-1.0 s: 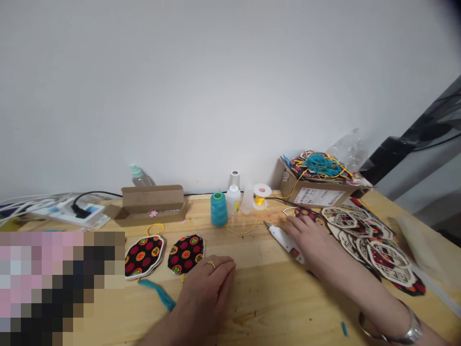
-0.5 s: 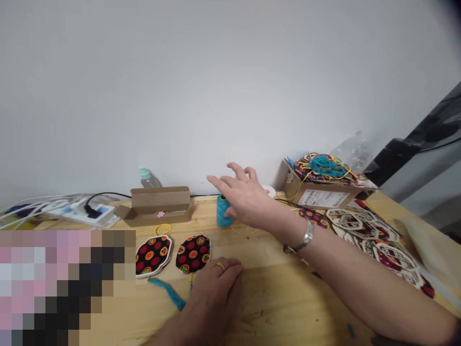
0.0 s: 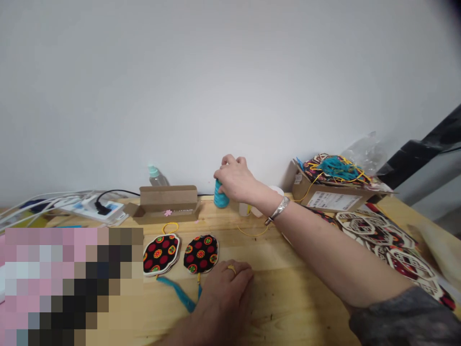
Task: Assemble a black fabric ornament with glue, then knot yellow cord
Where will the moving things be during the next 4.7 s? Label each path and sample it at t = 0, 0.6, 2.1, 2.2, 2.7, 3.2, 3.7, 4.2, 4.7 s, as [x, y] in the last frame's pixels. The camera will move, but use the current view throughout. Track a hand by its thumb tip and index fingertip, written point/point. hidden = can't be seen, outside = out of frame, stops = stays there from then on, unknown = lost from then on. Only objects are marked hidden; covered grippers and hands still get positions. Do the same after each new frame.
small white bottle with yellow label: [247, 202] [247, 202] [247, 202] [247, 202] [247, 202] [234, 203] stops
tall translucent bottle: [263, 202] [263, 202] [263, 202] [263, 202] [258, 203] [246, 202] [246, 198] stops
white spool of yellow cord: [276, 193] [276, 193] [276, 193] [276, 193] [276, 193] [276, 193] [276, 209] [282, 198] [289, 202]
yellow cord: [252, 235] [252, 235] hidden [257, 236] [260, 237] [259, 236] [257, 237] [258, 251] [263, 247]
left hand: [247, 280]/[257, 275] [247, 282]/[258, 276] [237, 247]/[243, 238] [239, 248]/[245, 241] [244, 253]/[251, 248] [244, 253]/[251, 249] [244, 252]/[247, 245] [244, 268]/[246, 285] [247, 277]/[240, 306]
right hand: [224, 187]/[222, 186] [245, 190]/[247, 194] [261, 232]/[257, 232] [268, 210]/[267, 198] [256, 193]/[259, 190] [244, 192]/[247, 188] [276, 210]/[267, 198] [279, 177]/[279, 189] [279, 181]/[276, 198]

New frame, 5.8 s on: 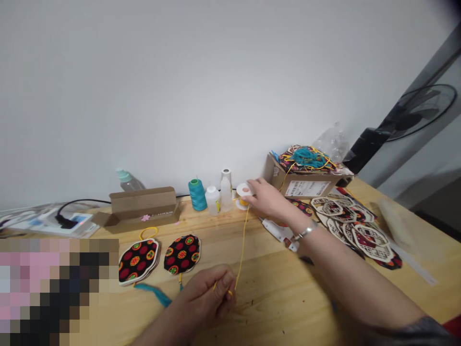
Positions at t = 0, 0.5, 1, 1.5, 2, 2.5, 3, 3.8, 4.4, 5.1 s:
yellow cord: [241, 255] [237, 247] [236, 250] [223, 262] [230, 261] [248, 229] [236, 234] [238, 235] [260, 224] [252, 241]
left hand: [233, 274]/[224, 303] [229, 263]/[224, 288] [217, 252]/[225, 269] [207, 246]/[214, 260] [228, 269]/[233, 249] [230, 267]/[234, 281] [229, 266]/[235, 277] [229, 265]/[236, 281] [230, 265]/[237, 276] [230, 262]/[235, 277]
right hand: [244, 197]/[247, 189] [282, 237]/[279, 209] [266, 235]/[258, 220] [232, 267]/[226, 268] [236, 259]/[233, 266] [265, 189]/[263, 192] [237, 191]/[233, 193] [226, 173]/[221, 175] [275, 194]/[275, 202] [274, 237]/[277, 245]

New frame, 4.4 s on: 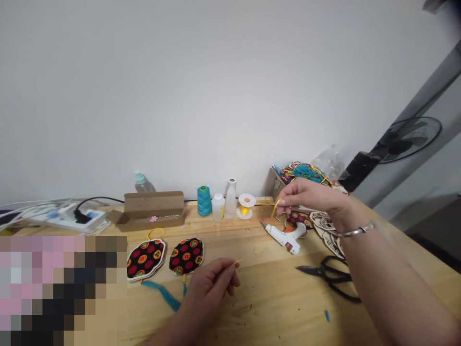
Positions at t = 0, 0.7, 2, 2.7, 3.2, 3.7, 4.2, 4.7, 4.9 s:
white spool of yellow cord: [246, 206] [246, 206] [242, 209] [248, 202] [299, 181] [259, 189] [244, 203] stops
yellow cord: [264, 231] [256, 246] [223, 267] [222, 264] [212, 268] [261, 261] [244, 266] [240, 264] [238, 264]
left hand: [235, 267]/[240, 278] [235, 264]/[239, 279] [226, 254]/[227, 257] [230, 259]/[231, 268] [219, 252]/[217, 260] [248, 330]/outside [233, 271]/[237, 282] [225, 255]/[228, 264] [225, 255]/[227, 262]
right hand: [279, 204]/[278, 212] [276, 244]/[278, 251] [254, 210]/[237, 200] [254, 202]/[251, 191] [284, 166]/[281, 179] [258, 181]/[260, 173] [242, 198]/[245, 188] [257, 243]/[261, 249] [285, 243]/[286, 241]

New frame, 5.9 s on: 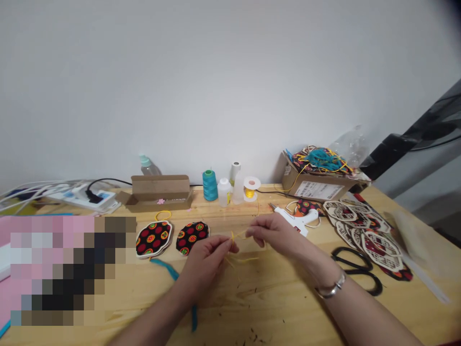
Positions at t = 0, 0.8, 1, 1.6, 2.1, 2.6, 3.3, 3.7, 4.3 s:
yellow cord: [241, 250] [243, 240] [233, 247] [243, 243] [251, 235] [253, 233] [241, 255] [238, 246] [237, 241]
left hand: [233, 240]/[237, 250] [235, 241]/[239, 243] [237, 243]/[240, 247] [238, 243]/[237, 252] [240, 248]/[239, 259] [242, 252]/[242, 262] [240, 247]/[235, 264] [237, 244]/[236, 260] [231, 238]/[233, 235]
right hand: [247, 230]/[250, 242] [254, 234]/[245, 239] [249, 224]/[242, 228] [253, 213]/[251, 222] [260, 207]/[256, 208] [266, 204]/[263, 201] [243, 241]/[229, 226] [245, 241]/[240, 246] [252, 228]/[251, 234]

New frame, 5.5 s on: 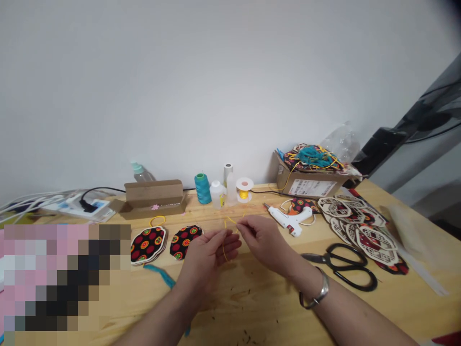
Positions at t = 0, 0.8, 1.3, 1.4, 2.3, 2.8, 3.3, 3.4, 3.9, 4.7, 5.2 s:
yellow cord: [228, 234] [228, 235] [228, 233] [228, 233] [227, 238] [232, 242] [236, 249] [235, 260] [234, 261] [240, 234] [241, 218]
left hand: [230, 230]/[233, 233] [230, 234]/[231, 226] [230, 233]/[230, 228] [231, 234]/[231, 227] [229, 231]/[232, 229] [234, 236]/[238, 239] [238, 239]/[241, 248] [236, 237]/[240, 247] [239, 239]/[245, 248] [238, 244]/[245, 252] [227, 238]/[222, 214]
right hand: [241, 227]/[240, 237] [233, 238]/[232, 246] [234, 238]/[233, 246] [234, 237]/[234, 245] [233, 242]/[232, 249] [236, 231]/[233, 230] [234, 232]/[236, 235] [235, 230]/[236, 235] [236, 227]/[240, 235] [248, 214]/[252, 221] [253, 209]/[257, 216]

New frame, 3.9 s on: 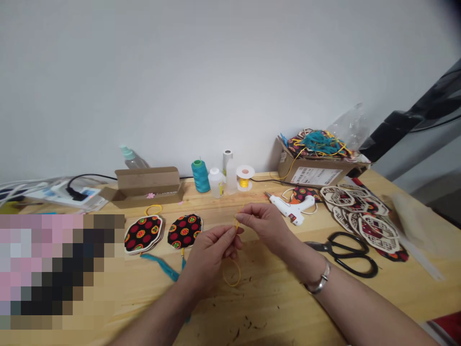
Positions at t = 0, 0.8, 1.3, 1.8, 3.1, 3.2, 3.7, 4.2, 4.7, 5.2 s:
yellow cord: [235, 250] [240, 223] [242, 206] [235, 220] [235, 224] stops
left hand: [240, 228]/[246, 237] [238, 233]/[245, 240] [227, 227]/[221, 202] [239, 231]/[247, 231] [233, 227]/[240, 229] [231, 227]/[239, 230] [233, 226]/[239, 230] [233, 226]/[234, 240] stops
right hand: [236, 216]/[240, 223] [250, 202]/[253, 210] [255, 196]/[260, 204] [238, 215]/[242, 220] [236, 215]/[239, 220] [236, 216]/[238, 220] [234, 219]/[236, 223] [234, 217]/[235, 225] [233, 218]/[234, 222] [235, 215]/[237, 222]

